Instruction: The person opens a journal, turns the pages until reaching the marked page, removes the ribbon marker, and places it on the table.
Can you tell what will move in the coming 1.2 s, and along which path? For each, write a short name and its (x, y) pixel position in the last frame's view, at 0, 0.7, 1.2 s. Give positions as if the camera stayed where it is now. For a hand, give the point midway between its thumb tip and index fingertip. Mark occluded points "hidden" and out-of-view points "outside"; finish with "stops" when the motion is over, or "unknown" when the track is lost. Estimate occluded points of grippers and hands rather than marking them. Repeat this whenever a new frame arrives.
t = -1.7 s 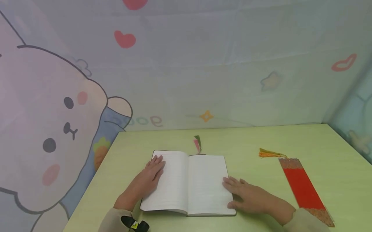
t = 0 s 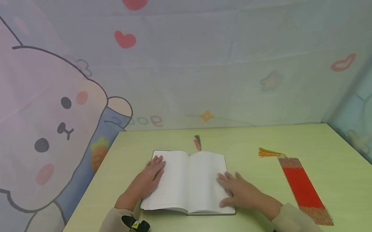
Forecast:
right hand: (214, 186) (204, 177) (194, 176)

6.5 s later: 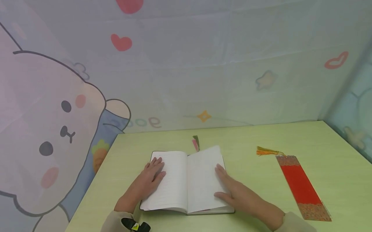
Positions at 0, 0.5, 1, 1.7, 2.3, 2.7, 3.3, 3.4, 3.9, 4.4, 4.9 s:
right hand: (213, 176) (209, 172) (194, 183) (174, 200) (164, 208) (166, 208) (196, 173) (200, 171) (207, 170) (199, 174) (202, 173)

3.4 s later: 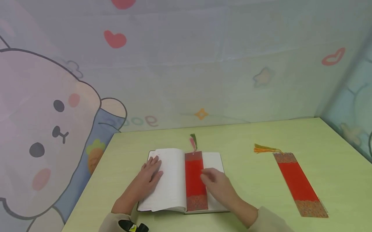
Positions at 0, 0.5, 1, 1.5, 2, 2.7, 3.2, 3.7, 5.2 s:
red bookmark with pink tassel: (195, 181) (195, 183) (193, 180) (195, 179) (206, 178) (224, 176) (237, 176) (255, 175) hidden
right hand: (198, 170) (205, 169) (197, 173) (200, 172) (210, 172) (226, 171) (240, 170) (257, 170) unknown

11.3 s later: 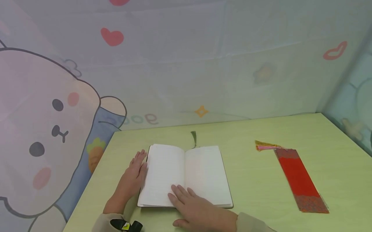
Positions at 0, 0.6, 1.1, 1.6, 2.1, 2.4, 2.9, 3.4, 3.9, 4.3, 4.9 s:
left hand: (149, 156) (167, 162) stops

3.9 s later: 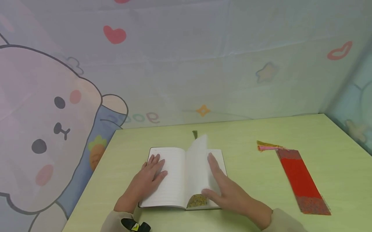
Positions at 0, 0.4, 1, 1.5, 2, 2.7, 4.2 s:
yellow bookmark with green tassel: (198, 200) (198, 200) (198, 200) (198, 200) (198, 200) (198, 200) (201, 176)
right hand: (203, 170) (190, 172) (175, 188) (167, 200) (167, 207) (204, 166) (206, 172)

